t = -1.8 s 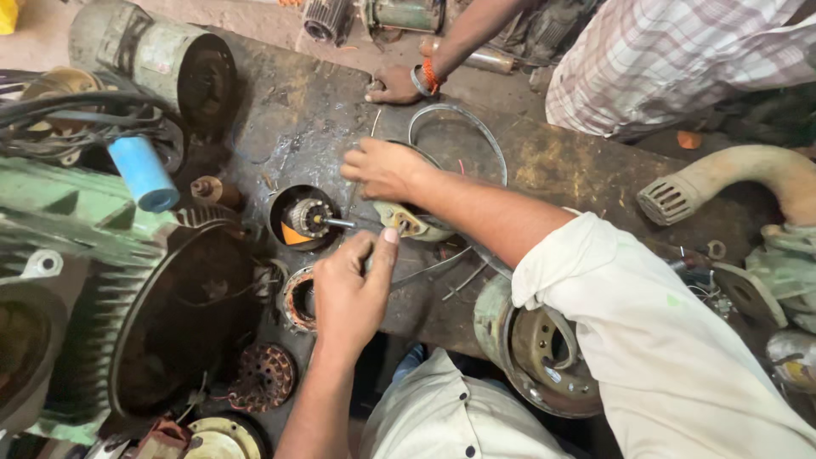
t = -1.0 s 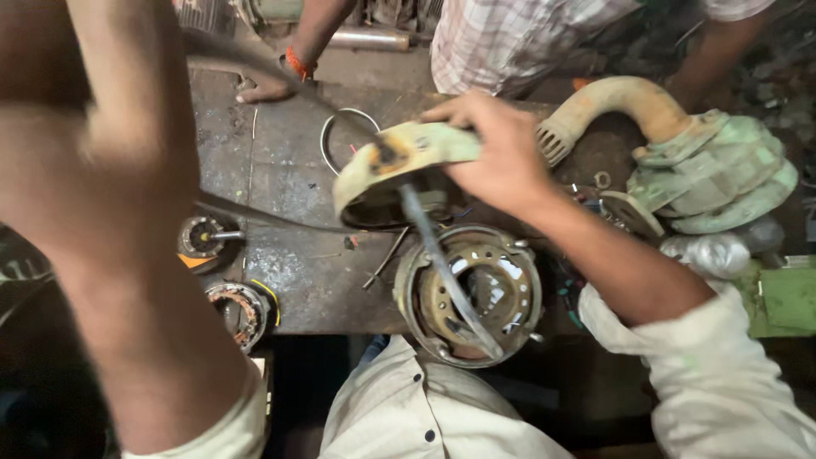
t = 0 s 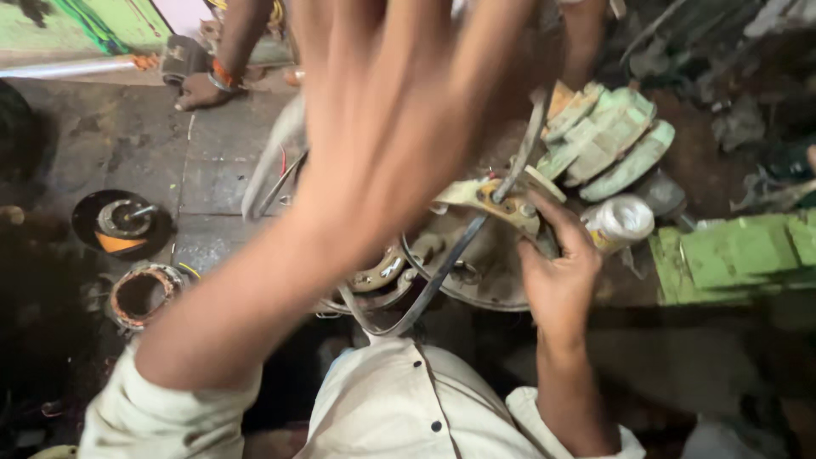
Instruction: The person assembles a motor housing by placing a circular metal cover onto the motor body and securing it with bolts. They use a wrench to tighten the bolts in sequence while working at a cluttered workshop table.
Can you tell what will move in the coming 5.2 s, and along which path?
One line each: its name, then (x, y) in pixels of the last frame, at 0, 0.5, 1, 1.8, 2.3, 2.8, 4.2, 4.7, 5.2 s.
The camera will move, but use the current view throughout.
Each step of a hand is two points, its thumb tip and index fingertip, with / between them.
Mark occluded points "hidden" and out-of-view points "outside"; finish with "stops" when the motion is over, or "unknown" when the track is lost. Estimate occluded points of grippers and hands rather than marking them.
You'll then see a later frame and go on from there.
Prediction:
round pale green metal motor cover: (482, 242) (505, 253) (495, 267) (467, 273) (498, 271) (493, 250) (382, 255) (364, 239) (353, 234)
long grey power cable: (249, 164) (425, 273) (415, 264) (377, 267) (332, 231) (207, 202) outside outside outside
right hand: (524, 241)/(537, 195) (513, 243)/(539, 193) (501, 265)/(535, 192) (461, 303)/(469, 232) (489, 306)/(485, 250) (506, 286)/(506, 240) (407, 329)/(420, 245) (407, 306)/(393, 231) (397, 287)/(375, 230)

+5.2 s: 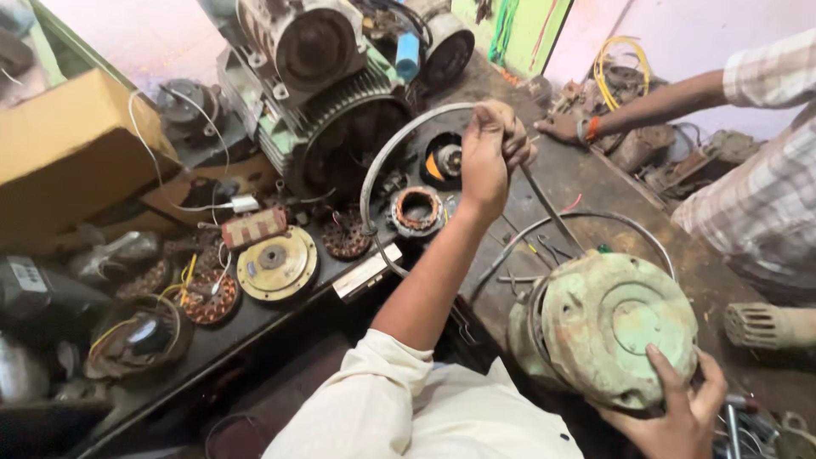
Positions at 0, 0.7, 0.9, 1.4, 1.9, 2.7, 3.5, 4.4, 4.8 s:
round pale green metal motor cover: (617, 329) (603, 352) (608, 348) (615, 359) (612, 353) (601, 352) (607, 330) (617, 322) (601, 352)
long grey power cable: (370, 191) (430, 134) (497, 105) (497, 105) (497, 105) (497, 105) (485, 130) (452, 171) (447, 171)
left hand: (476, 101)/(502, 125) (555, 260)/(537, 252) (581, 286)/(600, 258) (554, 304)/(611, 263) (534, 307)/(584, 267) (526, 316)/(572, 273) (531, 287)/(526, 270) (497, 264)/(494, 255) (527, 309)/(536, 287)
right hand: (598, 402)/(649, 348) (600, 436)/(685, 380) (706, 445)/(698, 391) (751, 447)/(706, 386) (705, 389)/(707, 367) (685, 379)/(696, 365) (532, 301)/(559, 267) (558, 312)/(596, 264) (698, 374)/(709, 367)

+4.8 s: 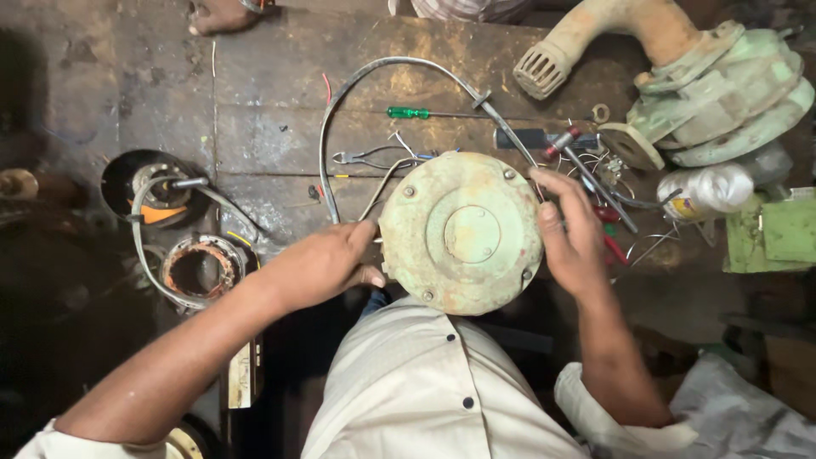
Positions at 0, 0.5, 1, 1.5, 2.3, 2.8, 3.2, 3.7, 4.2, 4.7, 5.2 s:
round pale green metal motor cover: (462, 232) (469, 231) (469, 224) (480, 230) (475, 223) stops
long grey power cable: (136, 217) (144, 215) (147, 238) stops
left hand: (382, 273)/(365, 238) (377, 250)/(368, 234) (394, 260)/(378, 221) (432, 218)/(410, 187) (407, 219)/(395, 198) (399, 220)/(391, 200) (397, 219)/(389, 204) (397, 220)/(386, 200) (440, 205)/(405, 175) (444, 196)/(404, 172) (446, 175)/(408, 157)
right hand: (541, 202)/(538, 172) (541, 206)/(538, 178) (613, 186)/(640, 125) (588, 235)/(592, 206) (597, 238)/(614, 222) (534, 216)/(536, 196) (536, 212)/(536, 197) (536, 211)/(540, 194) (551, 221)/(559, 204) (550, 224)/(551, 209) (570, 222)/(580, 205)

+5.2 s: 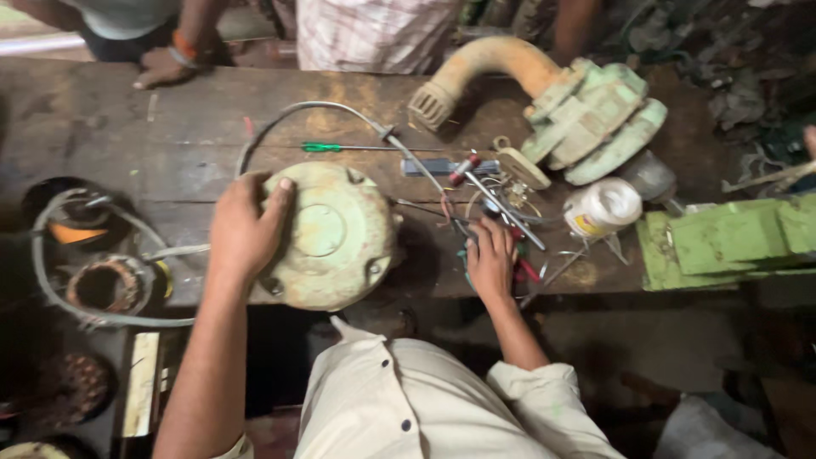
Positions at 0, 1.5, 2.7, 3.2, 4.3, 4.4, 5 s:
small steel hex nut: hidden (527, 180) (534, 224) (523, 219) (478, 279) (465, 277) (370, 267)
left hand: (286, 181)/(263, 171) (272, 172)/(256, 174) (268, 173)/(254, 175) (268, 176)/(256, 178) (382, 329)/(398, 314) (381, 312)/(415, 306) (262, 313)/(276, 340)
right hand: (471, 244)/(475, 227) (509, 206)/(513, 205) (523, 227)/(533, 214) (521, 229)/(521, 216) (482, 284)/(478, 270) (442, 322)/(436, 303) (374, 274)/(375, 264)

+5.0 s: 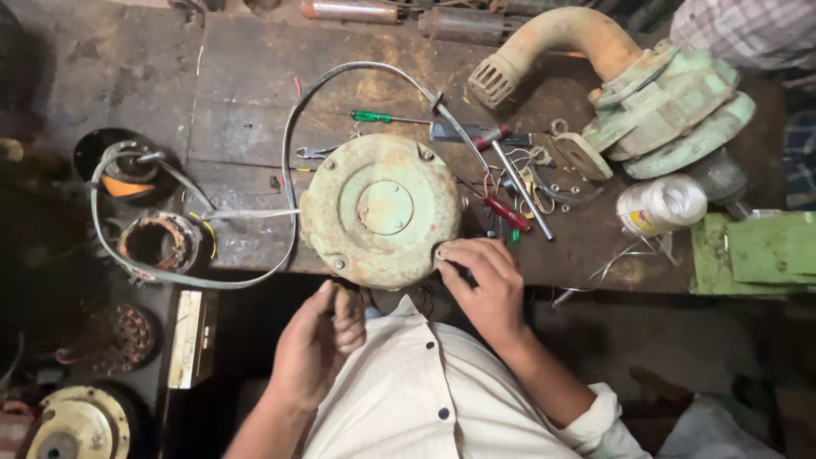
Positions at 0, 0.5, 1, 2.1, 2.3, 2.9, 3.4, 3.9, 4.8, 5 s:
small steel hex nut: hidden hidden hidden hidden hidden (294, 287) (306, 296) (318, 310) (416, 146) (415, 146)
small steel hex nut: hidden hidden hidden hidden hidden (292, 298) (301, 310) (322, 324) (279, 317) (293, 321)
small steel hex nut: hidden hidden hidden hidden hidden (330, 306) (340, 309) (366, 314) hidden hidden
left hand: (327, 288)/(340, 316) (268, 271)/(279, 298) (271, 265)/(280, 289) (296, 266)/(303, 288) (301, 264)/(309, 287) (287, 258)/(317, 272) (293, 276)/(335, 269) (307, 287)/(353, 276) (290, 295)/(299, 283) (299, 301)/(306, 288)
right hand: (443, 261)/(448, 251) (431, 256)/(438, 239) (436, 259)/(446, 239) (435, 253)/(449, 242) (439, 255)/(447, 242) (449, 275)/(445, 258) (445, 280)/(444, 261) (354, 312)/(334, 294) (431, 154)/(422, 140) (429, 158)/(421, 143)

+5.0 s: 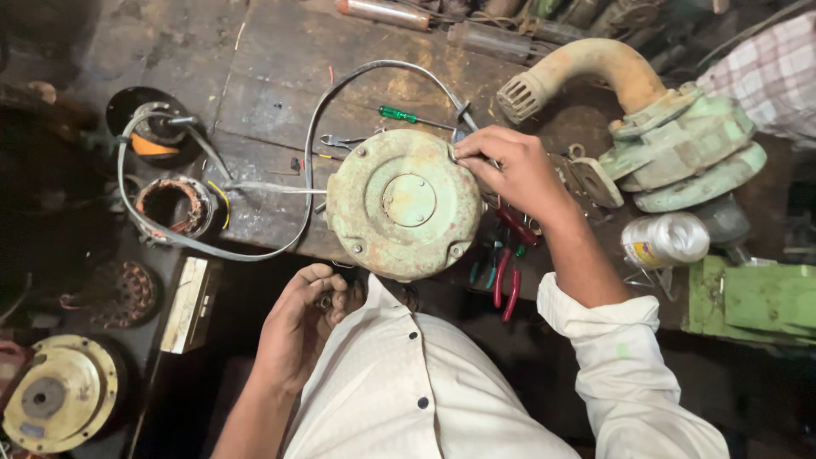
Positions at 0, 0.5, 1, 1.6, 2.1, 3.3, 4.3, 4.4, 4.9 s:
small steel hex nut: (325, 301) (347, 327) (358, 337) hidden hidden (345, 242) stops
left hand: (320, 285)/(328, 273) (337, 311)/(344, 300) (347, 322)/(356, 311) (355, 321)/(358, 301) (363, 294)/(371, 286) (340, 260)/(336, 244) (340, 262)/(329, 237) (341, 259)/(334, 239) (334, 262)/(329, 234)
right hand: (464, 165)/(459, 150) (466, 158)/(462, 144) (454, 155)/(453, 144) (453, 149)/(451, 138) (421, 283)/(419, 263) (397, 201)/(410, 184) stops

